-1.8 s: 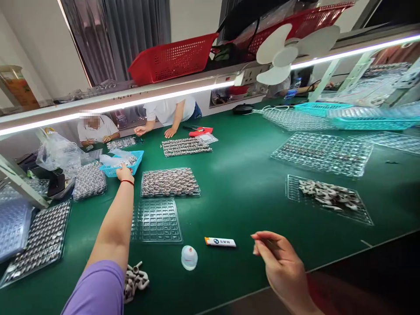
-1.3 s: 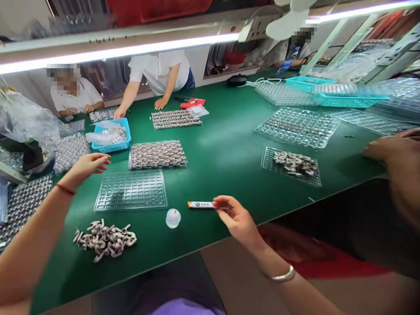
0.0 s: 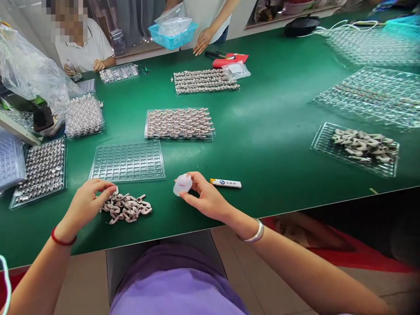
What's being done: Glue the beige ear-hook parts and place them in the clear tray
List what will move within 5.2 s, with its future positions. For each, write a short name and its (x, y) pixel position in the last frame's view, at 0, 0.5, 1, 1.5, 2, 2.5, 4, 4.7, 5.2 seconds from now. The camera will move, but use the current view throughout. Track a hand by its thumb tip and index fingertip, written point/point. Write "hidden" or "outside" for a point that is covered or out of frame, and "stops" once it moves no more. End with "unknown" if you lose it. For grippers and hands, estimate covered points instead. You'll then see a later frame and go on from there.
translucent glue bottle with needle tip: (182, 185) (177, 193) (161, 181) (160, 182) (170, 217) (171, 224) (178, 233) (178, 227) (179, 233)
beige ear-hook part: (115, 191) (118, 192) (143, 183) (142, 186) (152, 228) (155, 236) (158, 241) (145, 229) (144, 228)
left hand: (114, 188)/(114, 190) (121, 193)/(120, 193) (149, 185)/(141, 186) (147, 185)/(143, 187) (151, 233)/(153, 229) (157, 239)/(159, 239) (162, 242)/(165, 246) (142, 238)/(147, 226) (142, 237)/(146, 226)
right hand: (179, 195)/(181, 184) (174, 201)/(171, 193) (155, 190)/(157, 183) (155, 191)/(157, 183) (167, 230)/(163, 212) (158, 241)/(161, 217) (164, 253)/(166, 227) (172, 241)/(175, 219) (174, 244)/(173, 223)

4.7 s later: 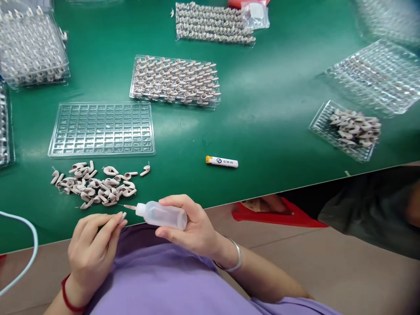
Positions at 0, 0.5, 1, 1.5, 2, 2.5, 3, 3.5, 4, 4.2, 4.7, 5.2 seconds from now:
translucent glue bottle with needle tip: (164, 215) (165, 223) (164, 222) (170, 221) (151, 246) (145, 247) (144, 248) (143, 247) (143, 245) (145, 243) (172, 218) (190, 178)
beige ear-hook part: (123, 216) (122, 214) (123, 214) (123, 214) (133, 233) (133, 230) (134, 229) (134, 228) (134, 228) (133, 228) (135, 234) (145, 166)
left hand: (119, 225)/(125, 214) (120, 224)/(125, 212) (120, 224)/(125, 212) (120, 221)/(123, 213) (135, 240)/(138, 238) (138, 231)/(140, 232) (139, 230)/(139, 231) (142, 231)/(140, 233) (139, 230)/(140, 229) (141, 233)/(142, 230) (135, 240)/(138, 236) (142, 171)/(140, 171)
right hand: (157, 234)/(161, 206) (158, 234)/(159, 212) (156, 233)/(157, 211) (162, 231)/(164, 208) (148, 237)/(148, 233) (149, 234)/(145, 237) (148, 234)/(145, 237) (148, 234)/(142, 235) (149, 232)/(143, 234) (151, 232)/(144, 235) (154, 232)/(162, 213) (173, 187)/(178, 170)

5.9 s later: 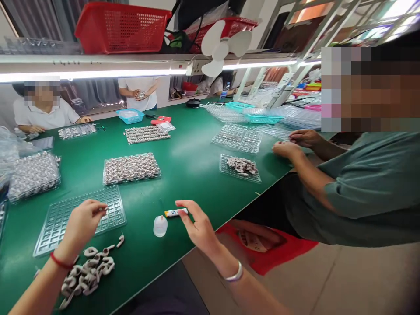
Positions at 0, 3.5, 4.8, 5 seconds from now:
translucent glue bottle with needle tip: (160, 227) (159, 225) (143, 254) (144, 260)
beige ear-hook part: (106, 208) (113, 193) stops
beige ear-hook part: hidden hidden (121, 254) (126, 266)
right hand: (179, 214)/(173, 206) (160, 239)/(157, 215) (126, 270)/(133, 252) (131, 274)/(134, 259)

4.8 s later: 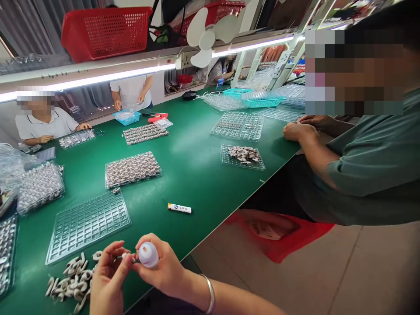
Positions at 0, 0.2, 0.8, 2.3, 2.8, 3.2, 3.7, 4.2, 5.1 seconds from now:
translucent glue bottle with needle tip: (148, 255) (149, 260) (153, 276) hidden (133, 229) (127, 234) (141, 277) (146, 283) (148, 288)
beige ear-hook part: (126, 256) (132, 268) hidden (125, 302) (105, 298) (114, 300) (124, 302) (127, 311) (117, 309)
left hand: (130, 257)/(122, 247) (132, 271)/(130, 263) unknown
right hand: (132, 271)/(137, 254) (138, 274)/(139, 260) (145, 292)/(141, 281) unknown

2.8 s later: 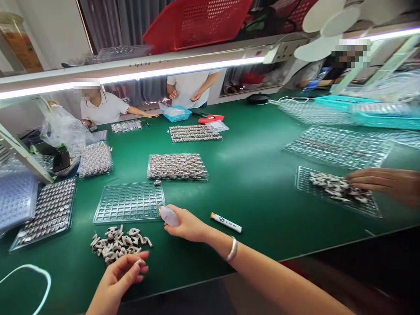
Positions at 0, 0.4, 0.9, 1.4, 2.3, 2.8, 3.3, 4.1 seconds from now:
translucent glue bottle with needle tip: (169, 216) (165, 218) (179, 261) (183, 269) (182, 274) (186, 280) (182, 280) (190, 292)
beige ear-hook part: (141, 262) (148, 268) (158, 274) (160, 283) (146, 276) (148, 276) (166, 298) (172, 305)
right hand: (167, 231)/(163, 220) (162, 233)/(163, 223) (162, 278)/(165, 263) (164, 287)/(168, 268) (177, 292)/(179, 265) (182, 298)/(178, 267) (170, 300)/(173, 273) (175, 314)/(180, 281)

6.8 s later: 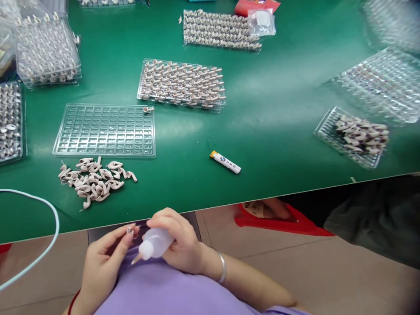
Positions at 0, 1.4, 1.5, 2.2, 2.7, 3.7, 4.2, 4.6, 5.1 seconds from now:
translucent glue bottle with needle tip: (156, 242) (149, 240) (149, 238) (150, 163) (136, 164) (140, 164) (146, 165) (163, 198) (166, 217)
beige ear-hook part: (131, 227) (137, 224) (137, 224) (111, 109) (136, 108) (134, 114) stops
beige ear-hook part: hidden hidden hidden hidden hidden (92, 162) (117, 171) (138, 205) (142, 222)
left hand: (132, 237)/(135, 229) (142, 226)/(144, 226) (141, 229)/(143, 227) (110, 121)/(113, 120) (130, 114)/(132, 116) (93, 165)/(85, 171) (119, 172)/(115, 174) (133, 210)/(142, 204) (142, 225)/(141, 242)
right hand: (153, 236)/(149, 224) (152, 226)/(147, 227) (152, 226)/(148, 228) (148, 174)/(141, 158) (137, 174)/(129, 160) (137, 176)/(129, 159) (130, 179)/(136, 163) (141, 213)/(151, 192) (150, 236)/(152, 214)

